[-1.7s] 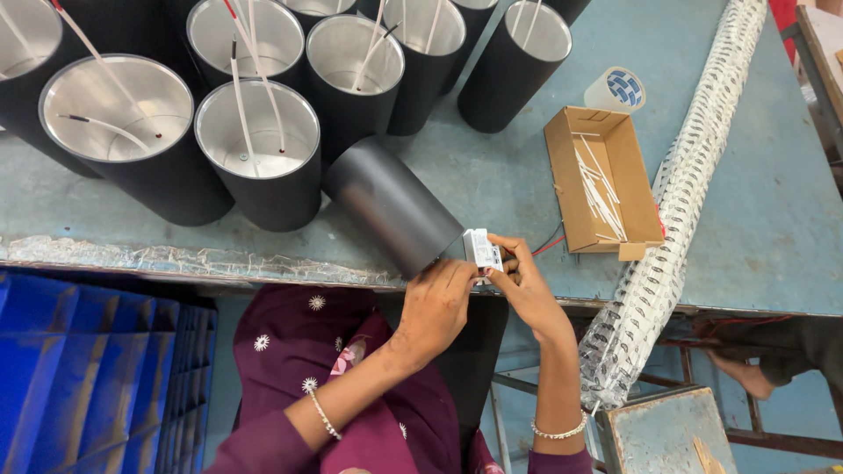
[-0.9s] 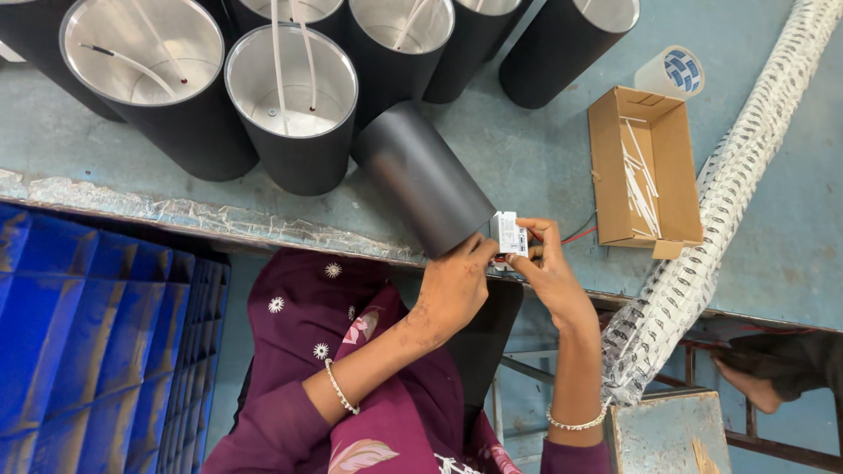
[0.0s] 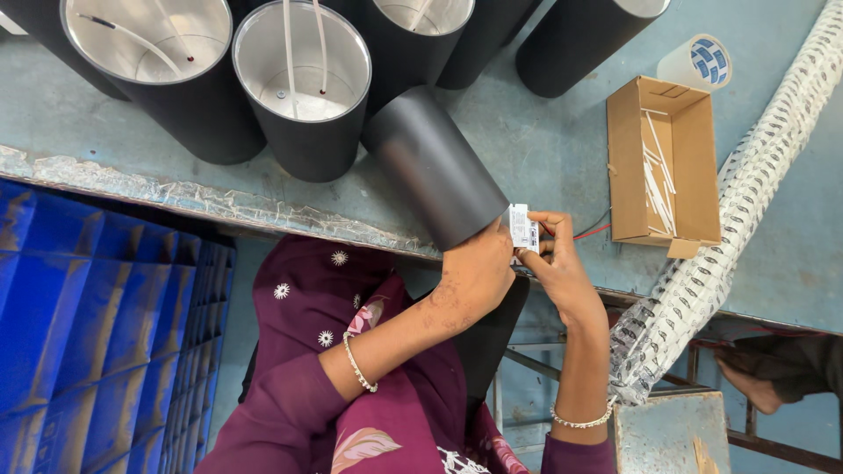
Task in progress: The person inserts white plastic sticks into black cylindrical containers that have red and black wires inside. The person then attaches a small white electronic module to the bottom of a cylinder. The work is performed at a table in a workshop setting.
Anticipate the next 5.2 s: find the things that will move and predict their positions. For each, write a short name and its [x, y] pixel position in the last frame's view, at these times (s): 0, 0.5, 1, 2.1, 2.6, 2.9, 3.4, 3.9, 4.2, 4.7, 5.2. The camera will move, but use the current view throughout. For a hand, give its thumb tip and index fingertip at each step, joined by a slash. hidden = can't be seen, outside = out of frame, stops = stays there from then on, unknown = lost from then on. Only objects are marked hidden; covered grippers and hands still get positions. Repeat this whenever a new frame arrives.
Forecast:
black cylindrical housing: [435, 167] [435, 167] [435, 167] [460, 182] [556, 230] [529, 228] [606, 275] stops
white electronic module with wires: [523, 229] [524, 230] [528, 226] [616, 209] [733, 257] [677, 204] [643, 193] [641, 196] [641, 198] [652, 195] [625, 215]
yellow adhesive backing paper: hidden hidden hidden [611, 195] [711, 258] [659, 205] [614, 194] [619, 203] [624, 211] [581, 325] [636, 291]
left hand: [496, 257]/[498, 249] [506, 259]/[504, 247] [496, 252]/[506, 232] [428, 236]/[517, 175] [523, 285]/[547, 150] [482, 241]/[554, 161] [622, 201]/[647, 164] [607, 186]/[652, 167] [583, 216]/[634, 199] [596, 308]/[595, 300] [657, 243]/[675, 224]
right hand: [518, 254]/[530, 216] [520, 252]/[531, 218] [525, 254]/[546, 216] [595, 234]/[607, 201] [814, 273]/[778, 204] [752, 196]/[689, 123] [695, 168]/[652, 120] [697, 171]/[653, 129] [698, 175]/[656, 129] [718, 176]/[659, 136] [684, 193]/[626, 150]

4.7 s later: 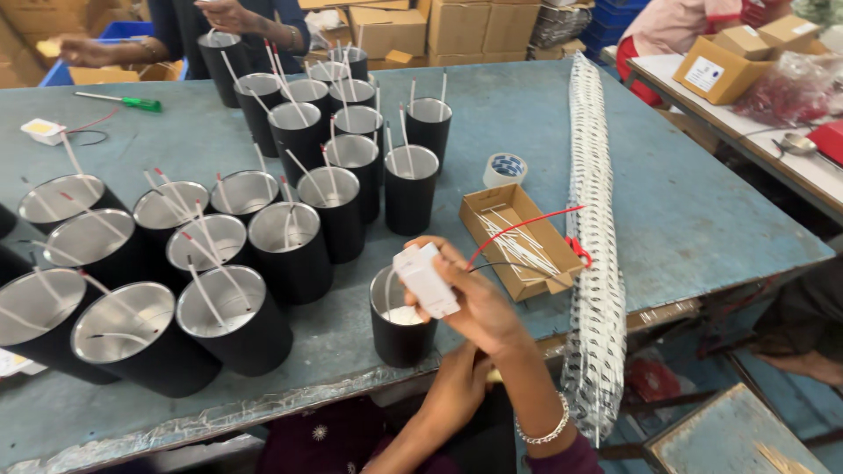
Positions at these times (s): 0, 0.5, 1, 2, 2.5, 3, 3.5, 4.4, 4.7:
black cylindrical housing: [402, 320] [402, 320] [402, 320] [407, 346] [400, 344] [343, 378] outside outside outside
white electronic module with wires: [425, 279] [419, 296] [425, 286] [412, 332] [418, 362] [366, 374] outside hidden hidden
yellow adhesive backing paper: [494, 375] [522, 325] [547, 279] stops
left hand: [492, 357]/[491, 352] [513, 291]/[517, 273] [396, 295]/[389, 282] [435, 381]/[386, 308] [436, 379]/[382, 311] [390, 409]/[312, 341] outside outside outside
right hand: [442, 257]/[414, 250] [432, 272]/[403, 264] [437, 274]/[420, 255] [414, 344]/[434, 330] [421, 347]/[419, 342] [386, 389]/[382, 360] [392, 295]/[388, 292] [405, 297]/[404, 297] [398, 311]/[396, 308]

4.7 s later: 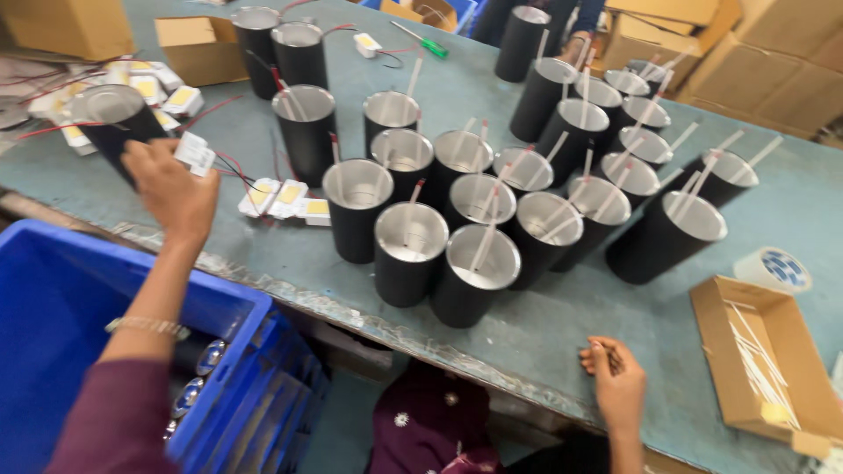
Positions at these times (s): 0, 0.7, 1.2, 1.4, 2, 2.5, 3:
black cylindrical housing: [474, 274] [474, 274] [519, 314] [550, 344] [561, 334] [546, 320] [537, 318]
white electronic module with wires: [195, 154] [621, 369] [660, 383] stops
left hand: [211, 172]/[183, 154] [588, 390]/[598, 319] [530, 334]/[545, 326] [552, 359]/[570, 360] [542, 368]/[606, 319] [533, 351]/[599, 321] [609, 399]/[613, 391]
right hand: [595, 345]/[590, 340] [641, 396]/[628, 377] [683, 411]/[705, 393] [604, 423]/[623, 386] [601, 375]/[603, 363] [603, 402]/[603, 391] [622, 404]/[621, 398]

